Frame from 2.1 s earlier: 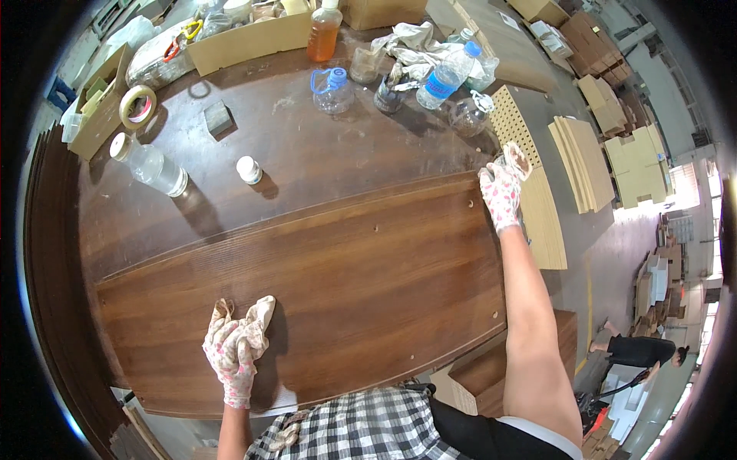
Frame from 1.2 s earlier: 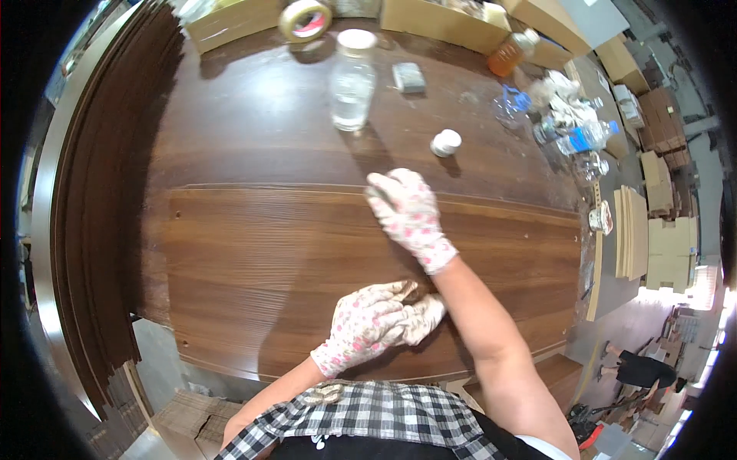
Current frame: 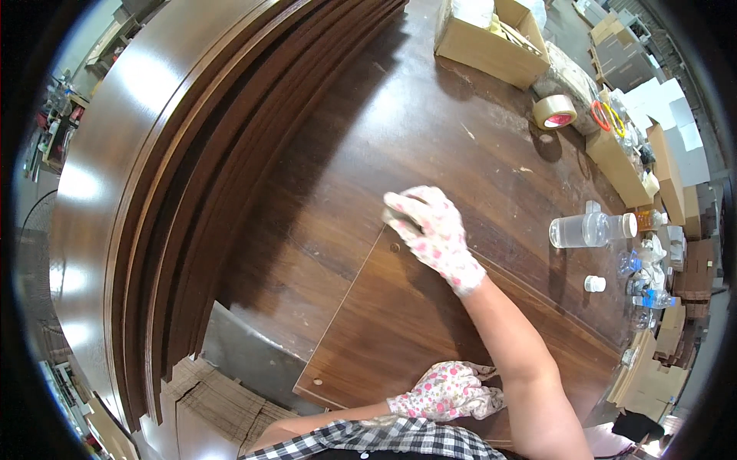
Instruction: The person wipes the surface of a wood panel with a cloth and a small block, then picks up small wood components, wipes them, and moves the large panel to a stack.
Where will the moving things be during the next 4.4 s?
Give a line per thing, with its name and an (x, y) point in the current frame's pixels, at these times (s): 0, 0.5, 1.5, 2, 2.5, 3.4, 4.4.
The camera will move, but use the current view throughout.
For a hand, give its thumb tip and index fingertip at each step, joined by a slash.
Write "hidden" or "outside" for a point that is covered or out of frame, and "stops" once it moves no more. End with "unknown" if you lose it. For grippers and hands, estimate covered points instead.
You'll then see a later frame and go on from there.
stained white cloth: (488, 397) (485, 397) (503, 370) (501, 325) (486, 311) (602, 352) (466, 291)
small brown block: (394, 212) (414, 225) (537, 304) (591, 335) (634, 349) (636, 357) hidden
large dark wood panel: (461, 356) (465, 356) (469, 341) stops
left hand: (482, 400)/(494, 397) (479, 404)/(489, 394) (483, 373)/(492, 364) (484, 338)/(494, 317) (473, 325)/(479, 309) (599, 370)/(606, 358) (434, 302)/(429, 293)
right hand: (402, 224)/(401, 205) (415, 234)/(419, 218) (529, 303)/(536, 295) (583, 331)/(586, 327) (632, 345)/(635, 344) (592, 386)/(601, 382) (560, 361)/(574, 346)

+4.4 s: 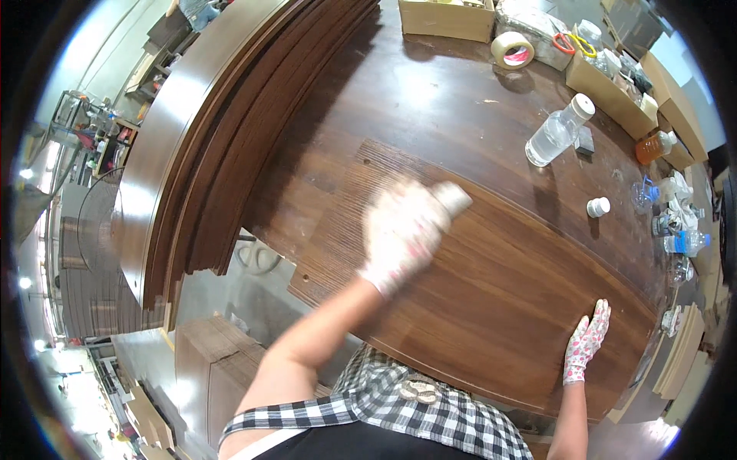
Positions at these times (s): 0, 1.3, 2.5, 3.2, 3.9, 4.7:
stained white cloth: (438, 202) (336, 229) (385, 145) (457, 212) (472, 222) (465, 220)
small brown block: hidden hidden hidden (672, 317) (667, 316) (614, 256)
left hand: (407, 212)/(402, 205) (317, 248)/(318, 239) (370, 157)/(380, 144) (442, 224)/(450, 209) (453, 234)/(460, 217) (448, 234)/(457, 214)
right hand: (584, 314)/(598, 296) (560, 317)/(573, 299) (527, 364)/(540, 347) (671, 321)/(681, 320) (671, 310)/(677, 306) (613, 273)/(627, 254)

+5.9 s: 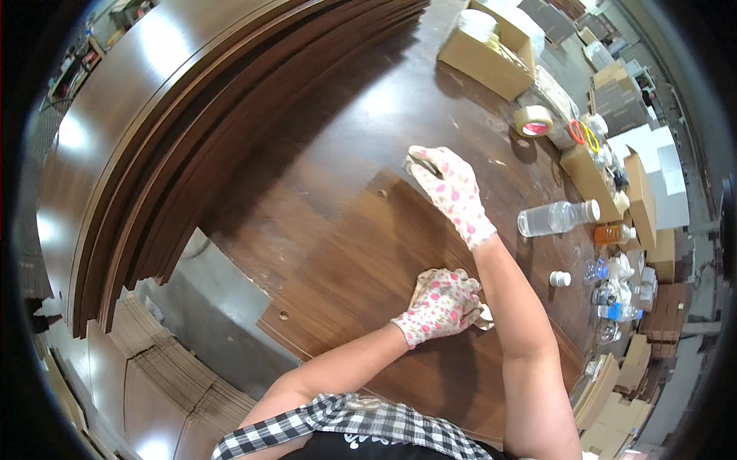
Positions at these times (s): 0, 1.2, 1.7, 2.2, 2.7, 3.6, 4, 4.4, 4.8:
stained white cloth: (479, 313) (481, 313) (470, 268) (384, 117) (433, 237) (485, 389) (506, 413) (517, 406) (522, 404)
small brown block: (419, 164) (380, 173) (517, 268) (501, 333) (501, 323) (522, 367) (526, 390) (537, 389) (537, 382)
large dark wood panel: (443, 328) (447, 343) (438, 328) (448, 335) stops
left hand: (475, 312)/(470, 303) (477, 311)/(471, 306) (465, 276)/(469, 259) (376, 131)/(378, 127) (427, 241)/(430, 228) (500, 370)/(512, 351) (522, 398)/(534, 379) (532, 394)/(540, 379) (534, 390)/(538, 371)
right hand: (416, 170)/(416, 157) (386, 171)/(382, 162) (517, 273)/(520, 259) (503, 337)/(507, 326) (502, 329)/(503, 319) (536, 365)/(526, 354) (537, 384)/(526, 376) (557, 388)/(554, 382) (610, 328)/(617, 322)

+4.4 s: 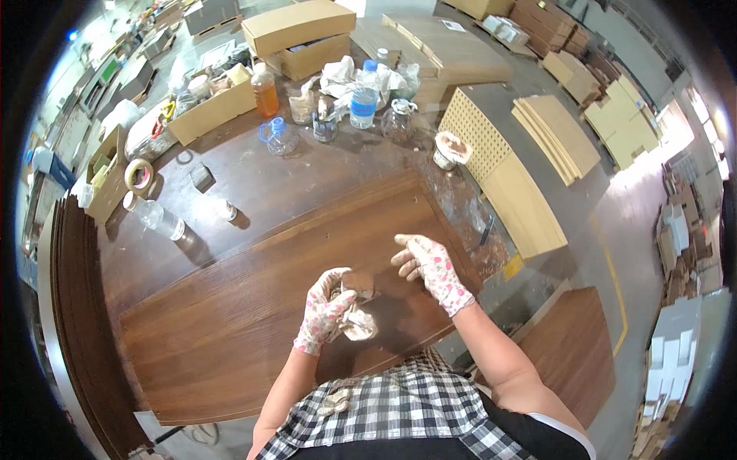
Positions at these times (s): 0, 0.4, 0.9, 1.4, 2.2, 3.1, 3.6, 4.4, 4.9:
stained white cloth: (356, 322) (373, 307) (404, 269) (406, 266) (428, 195) (428, 191) (421, 174) (409, 168) (406, 168)
small brown block: (358, 282) (361, 272) (380, 244) (385, 239) (413, 164) (411, 164) (406, 151) (397, 146) (395, 148)
round clear bottle with white cap and handle: (398, 121) (397, 129) (369, 127) (354, 157) stops
small flat brush: hidden hidden hidden hidden (390, 121) (402, 101) (405, 116) (405, 128) (404, 124)
left hand: (353, 295)/(349, 271) (364, 283)/(351, 262) (386, 251)/(367, 235) (390, 246)/(375, 230) (418, 173)/(406, 159) (417, 171)/(405, 159) (406, 157)/(401, 150) (397, 153)/(391, 143) (393, 153)/(389, 146)
right hand: (405, 240)/(397, 239) (401, 113)/(401, 99) (367, 118)/(363, 107) (384, 112)/(382, 104) (393, 118)/(392, 116) (409, 90)/(403, 89) (412, 107)/(404, 104) (423, 127)/(416, 123) (418, 124)/(412, 118)

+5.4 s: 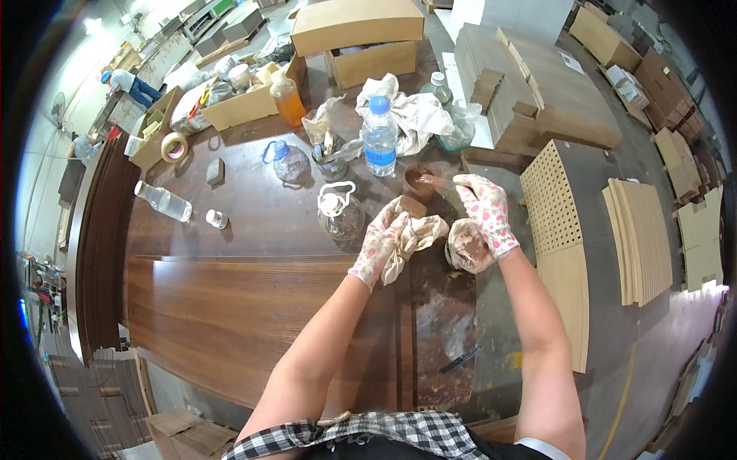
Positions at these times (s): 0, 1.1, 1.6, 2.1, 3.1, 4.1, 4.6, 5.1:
stained white cloth: (416, 237) (417, 263) (412, 271) (412, 275) (383, 341) (318, 369) (225, 391) (196, 371)
small brown block: (412, 207) (415, 221) (413, 228) (411, 231) (388, 301) (326, 325) (234, 359) (208, 334)
round clear bottle with white cap and handle: (340, 214) (340, 214) (340, 214) (340, 214) (341, 216) (420, 177) stops
small flat brush: (435, 181) (429, 209) (428, 227) (421, 224) hidden hidden hidden hidden
left hand: (406, 216)/(407, 201) (407, 233)/(410, 209) (403, 238)/(407, 213) (403, 248)/(406, 224) (375, 312)/(383, 287) (314, 336)/(328, 306) (222, 369)/(239, 342) (183, 344)/(193, 322)
right hand: (461, 186)/(459, 179) (453, 213)/(447, 210) (452, 223)/(447, 219) (448, 216)/(441, 211) (333, 209)/(331, 192) (341, 304)/(334, 295) (243, 354)/(240, 348) (207, 323)/(201, 324)

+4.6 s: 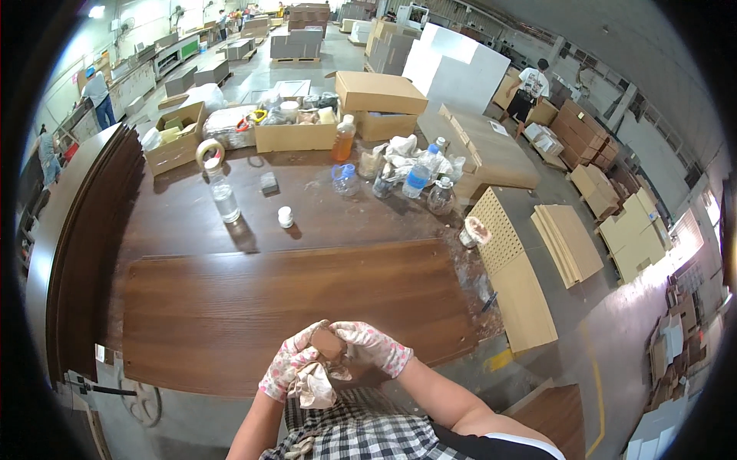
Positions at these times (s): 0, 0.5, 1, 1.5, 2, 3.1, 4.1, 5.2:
stained white cloth: (313, 385) (269, 372) (205, 333) (210, 362) (213, 364) (208, 372) (205, 372) (240, 337)
small brown block: (326, 342) (288, 322) (263, 238) (255, 242) (143, 262) (170, 265) (208, 266) (436, 239)
large dark wood panel: (288, 316) (288, 316) (288, 316) (253, 327) (258, 335) (256, 337) (249, 339) (283, 320)
left hand: (321, 350)/(327, 324) (258, 336)/(264, 314) (186, 309)/(190, 299) (200, 339)/(207, 327) (206, 343)/(216, 331) (203, 349)/(213, 343) (201, 355)/(205, 345) (216, 312)/(222, 304)
right hand: (340, 330)/(327, 331) (292, 307)/(277, 313) (261, 240)/(265, 224) (250, 243)/(257, 228) (144, 267)/(144, 257) (169, 267)/(173, 264) (207, 267)/(213, 265) (428, 239)/(435, 237)

